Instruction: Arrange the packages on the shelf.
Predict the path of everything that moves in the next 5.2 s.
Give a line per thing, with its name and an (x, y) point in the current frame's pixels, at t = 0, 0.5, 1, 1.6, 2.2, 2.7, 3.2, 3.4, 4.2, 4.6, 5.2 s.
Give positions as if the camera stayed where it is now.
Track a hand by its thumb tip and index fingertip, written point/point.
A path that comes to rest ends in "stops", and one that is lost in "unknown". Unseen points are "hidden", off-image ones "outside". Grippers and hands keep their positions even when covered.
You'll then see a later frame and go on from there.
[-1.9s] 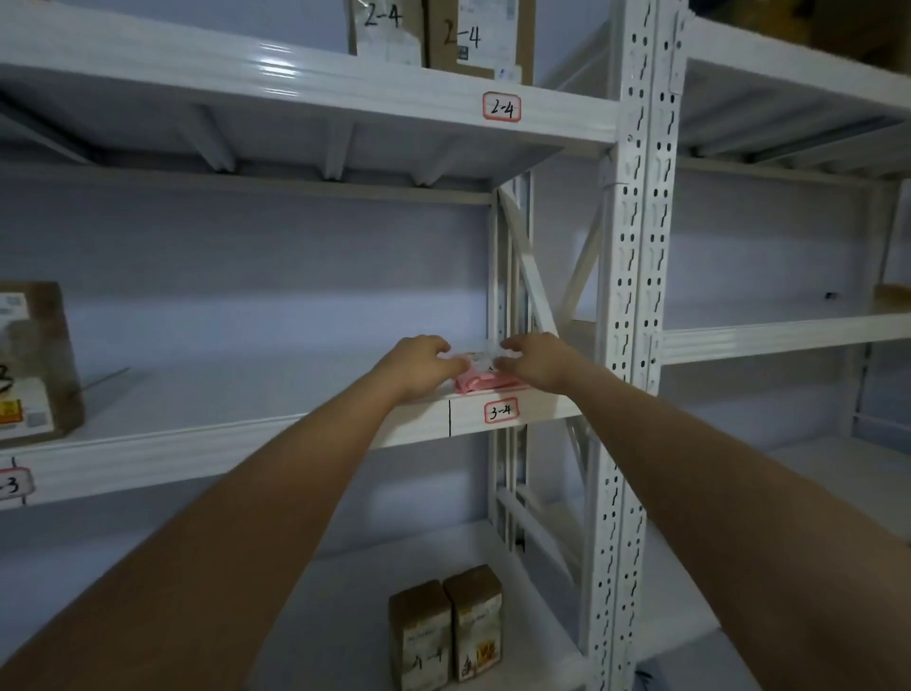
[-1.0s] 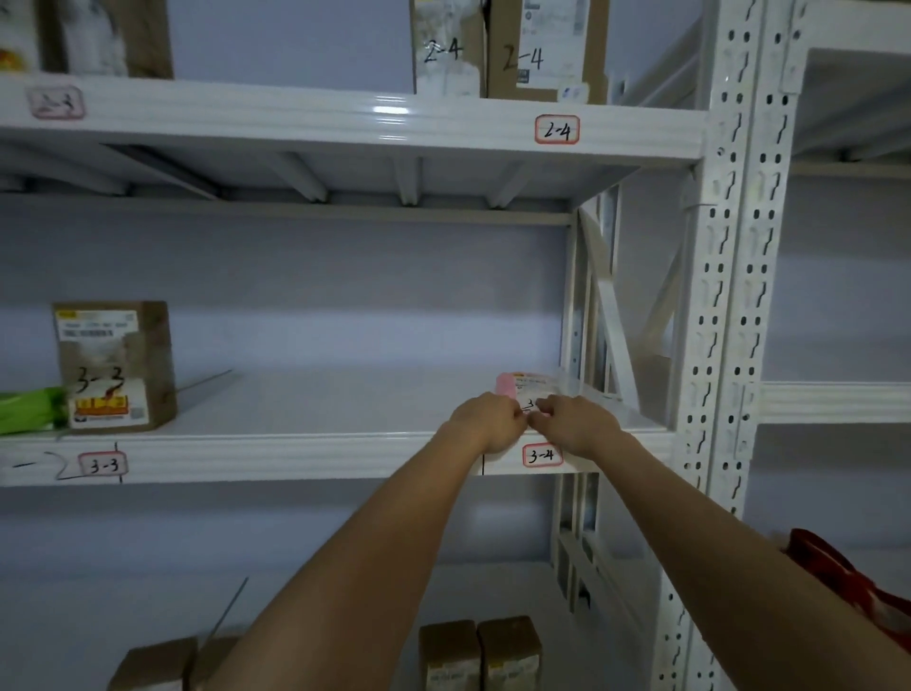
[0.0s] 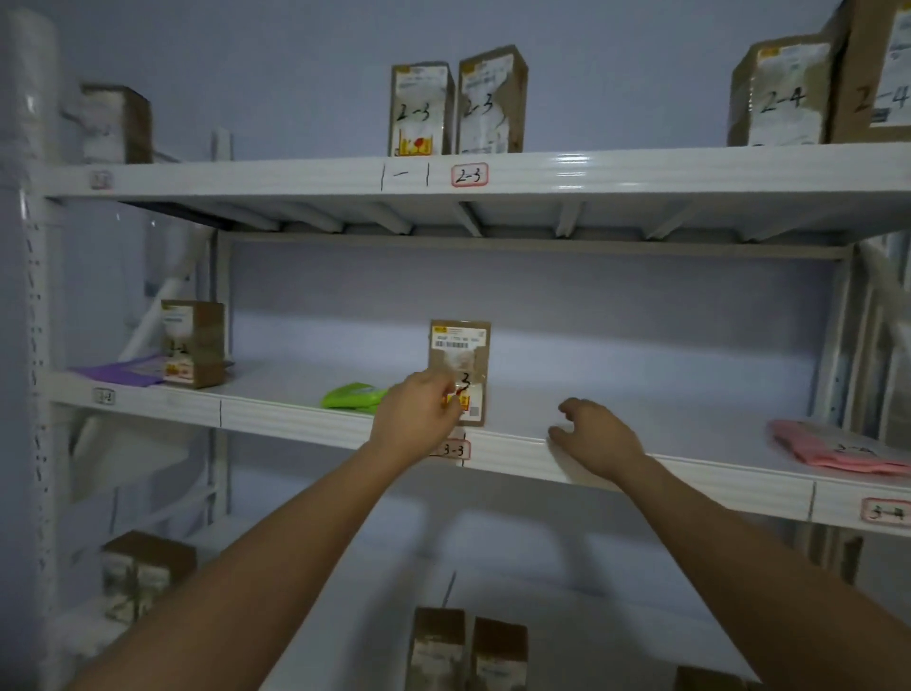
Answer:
green mailer bag: (352, 398) (405, 400) (412, 397) (404, 391) stops
purple mailer bag: (125, 372) (125, 372) (125, 372) (125, 372) (125, 372) (159, 367) (167, 366) (173, 364) (159, 364) stops
left hand: (456, 395)/(448, 395) (389, 397)/(382, 381) (404, 393)/(396, 380) (359, 371)/(356, 362) (134, 339)/(132, 344) (119, 367)/(118, 372) (149, 371)/(156, 374) (152, 368)/(159, 376) (109, 366)/(112, 360) (89, 468)/(91, 469) (99, 591)/(96, 553)
right hand: (549, 423)/(561, 400) (445, 400)/(472, 361) (441, 390)/(469, 367) (468, 378)/(507, 360) (242, 347)/(271, 337) (189, 363)/(232, 338) (176, 372)/(207, 363) (182, 371)/(208, 364) (193, 371)/(215, 366) (143, 475)/(154, 463) (138, 591)/(208, 562)

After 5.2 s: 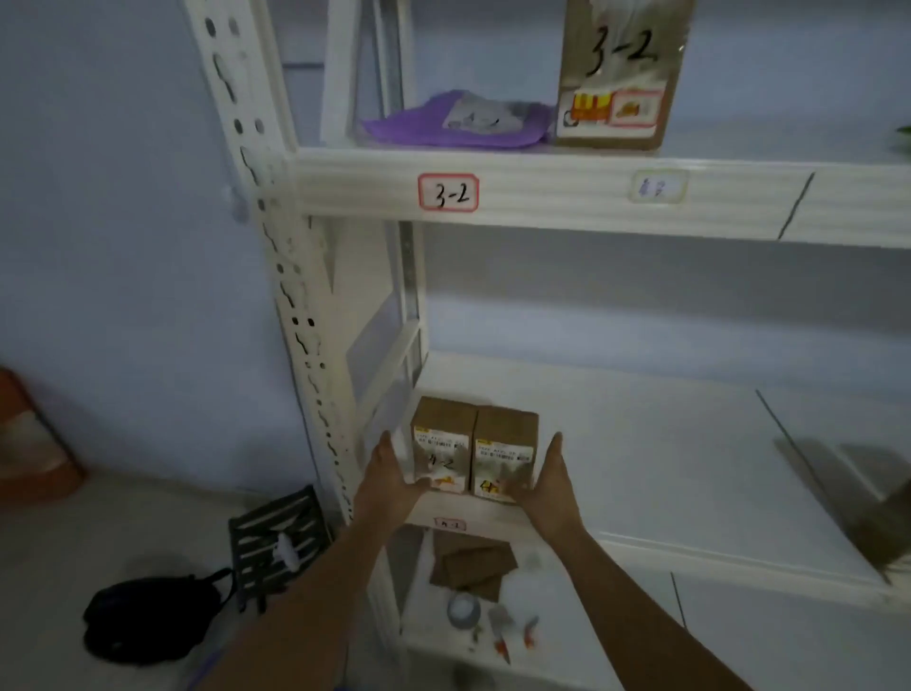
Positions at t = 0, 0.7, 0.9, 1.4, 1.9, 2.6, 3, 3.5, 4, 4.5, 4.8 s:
small box marked 4-2: (443, 445) (445, 425) (445, 423) (441, 426) (441, 426) hidden hidden hidden hidden hidden hidden
small box marked 4-3: (885, 527) (885, 527) (885, 527) (885, 527) (885, 527) outside outside (908, 498) (871, 489) stops
left hand: (432, 477)/(387, 430) (446, 461)/(428, 433) (446, 459)/(429, 431) (427, 475)/(399, 449) (697, 523)/(655, 479) outside/(884, 498) outside/(897, 502) outside/(894, 492) (889, 526)/(847, 476) (872, 539)/(793, 474) outside/(901, 549)
right hand: (499, 478)/(559, 431) (492, 471)/(512, 453) (491, 469)/(510, 452) (567, 497)/(597, 472) (879, 584)/(896, 565) outside outside outside outside outside outside

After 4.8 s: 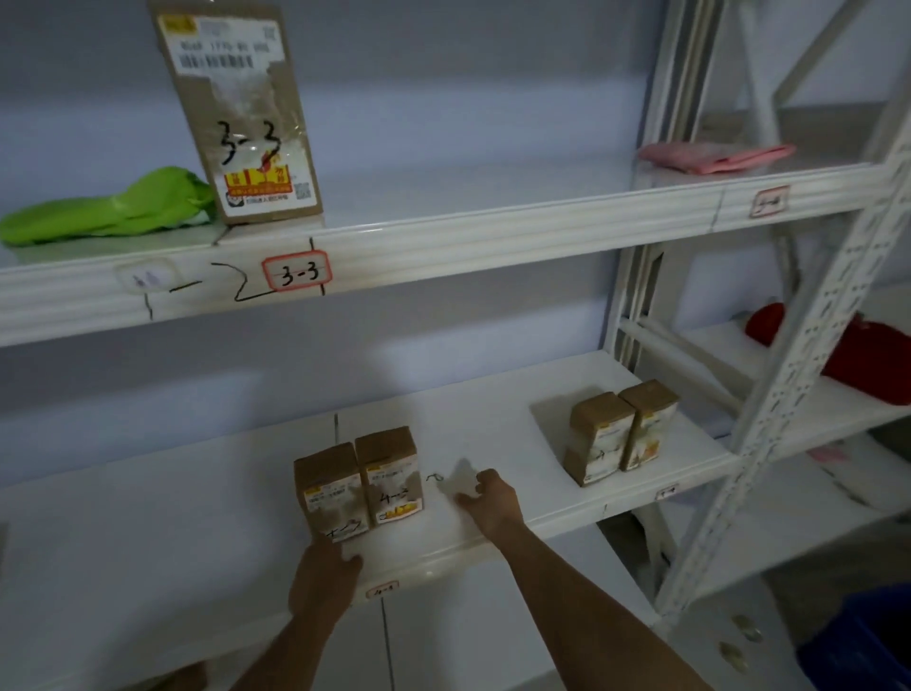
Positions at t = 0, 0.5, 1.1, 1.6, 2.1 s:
small box marked 4-4: (598, 437) (598, 437) (599, 433) (587, 418) (581, 415)
small box marked 4-4: (646, 423) (646, 423) (646, 419) (632, 405) (625, 402)
left hand: (356, 557)/(336, 548) (581, 495)/(534, 458) (600, 463)/(575, 440) (586, 444)/(563, 423) (578, 443)/(554, 420)
right hand: (455, 495)/(478, 480) (635, 487)/(641, 487) (645, 447)/(662, 423) (631, 431)/(643, 414) (623, 432)/(635, 418)

